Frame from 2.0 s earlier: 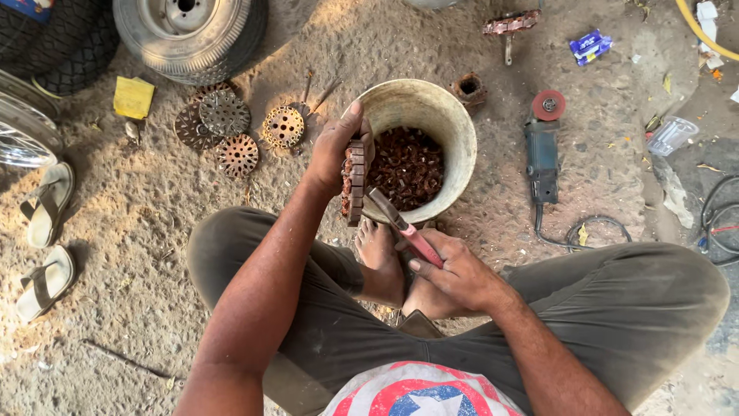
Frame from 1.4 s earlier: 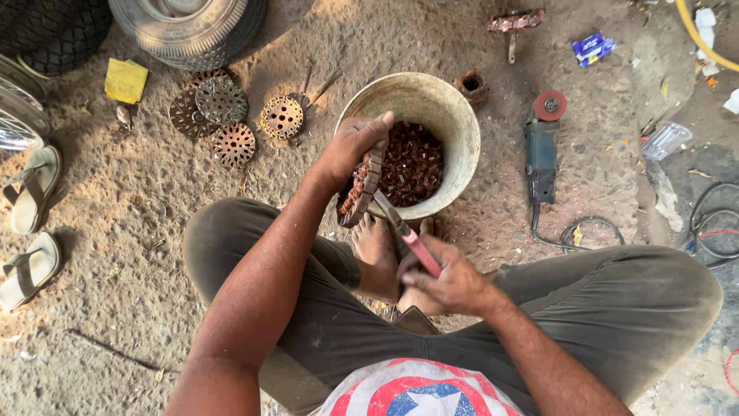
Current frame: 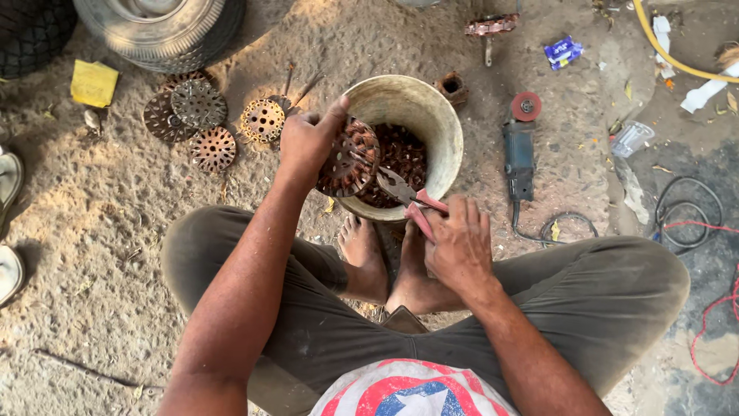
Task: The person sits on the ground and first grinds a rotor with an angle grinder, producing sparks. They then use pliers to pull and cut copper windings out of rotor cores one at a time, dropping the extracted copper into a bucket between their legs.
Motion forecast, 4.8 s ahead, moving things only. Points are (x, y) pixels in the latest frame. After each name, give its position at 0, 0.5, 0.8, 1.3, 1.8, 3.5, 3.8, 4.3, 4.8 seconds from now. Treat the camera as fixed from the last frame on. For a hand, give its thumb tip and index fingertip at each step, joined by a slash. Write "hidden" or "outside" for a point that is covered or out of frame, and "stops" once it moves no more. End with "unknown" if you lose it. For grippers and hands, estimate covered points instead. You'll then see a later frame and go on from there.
round rotor core with copper windings: (346, 157) (357, 158) (359, 159) (330, 151) (391, 136) (452, 109) (466, 106) (391, 124) (362, 131)
pliers with pink-red handles: (412, 201) (399, 230) (398, 231) (415, 208) (396, 237) hidden (503, 120) (517, 176) (441, 179)
left hand: (344, 101)/(334, 140) (354, 98)/(349, 126) (331, 97)/(344, 120) (289, 96)/(323, 104) (353, 102)/(357, 107) (447, 60)/(422, 85) (463, 44)/(434, 74) (363, 56)/(395, 90) (351, 56)/(382, 110)
right hand: (430, 232)/(427, 216) (410, 270)/(403, 254) (404, 282)/(398, 281) (410, 255)/(395, 242) (395, 254)/(383, 203) (417, 148)/(410, 112) (459, 139)/(452, 101) (490, 207)/(479, 192) (442, 221)/(438, 185)

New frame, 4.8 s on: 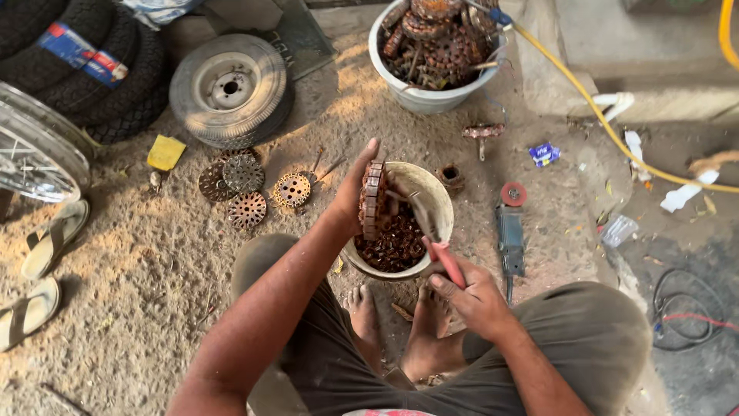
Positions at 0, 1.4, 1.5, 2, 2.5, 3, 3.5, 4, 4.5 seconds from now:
round rotor core with copper windings: (372, 200) (384, 238) (380, 234) (375, 228) (374, 223) (364, 198) (376, 214) (364, 216) (371, 226)
pliers with pink-red handles: (435, 245) (417, 282) (420, 280) (430, 257) (410, 277) (407, 248) (395, 268) (412, 253) (407, 266)
left hand: (368, 146)/(389, 185) (398, 192)/(389, 219) (393, 186)/(383, 217) (384, 179)/(362, 200) (389, 172)/(383, 175) (336, 152)/(354, 170) (355, 160)/(356, 191) (362, 159)/(373, 187) (390, 176)/(395, 190)
right hand: (435, 281)/(433, 250) (418, 320)/(420, 308) (427, 310)/(426, 296) (450, 287)/(451, 274) (424, 317)/(420, 295) (405, 303)/(399, 296) (402, 323)/(380, 314) (416, 304)/(402, 279) (412, 304)/(409, 279)

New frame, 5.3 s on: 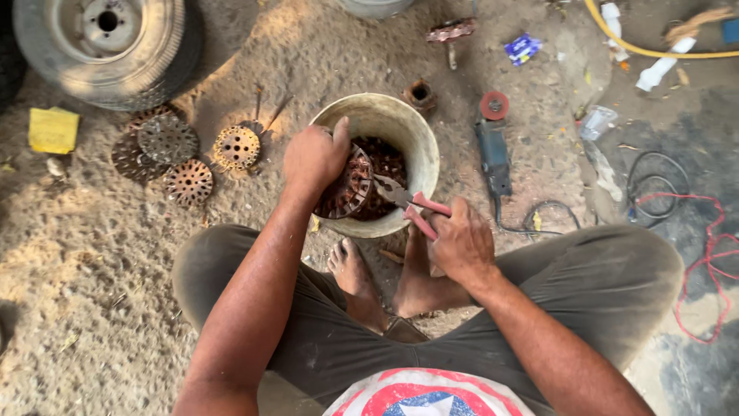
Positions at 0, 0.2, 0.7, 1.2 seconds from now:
round rotor core with copper windings: (345, 183) (344, 182) (347, 179) (347, 163)
pliers with pink-red handles: (412, 205) (411, 203) (392, 225) (384, 219)
left hand: (346, 120)/(332, 146) (352, 117)/(338, 148) (343, 111)/(340, 136) (317, 104)/(325, 140)
right hand: (429, 228)/(435, 226) (432, 234)/(433, 218) (409, 277)/(397, 276) (402, 283)/(378, 273)

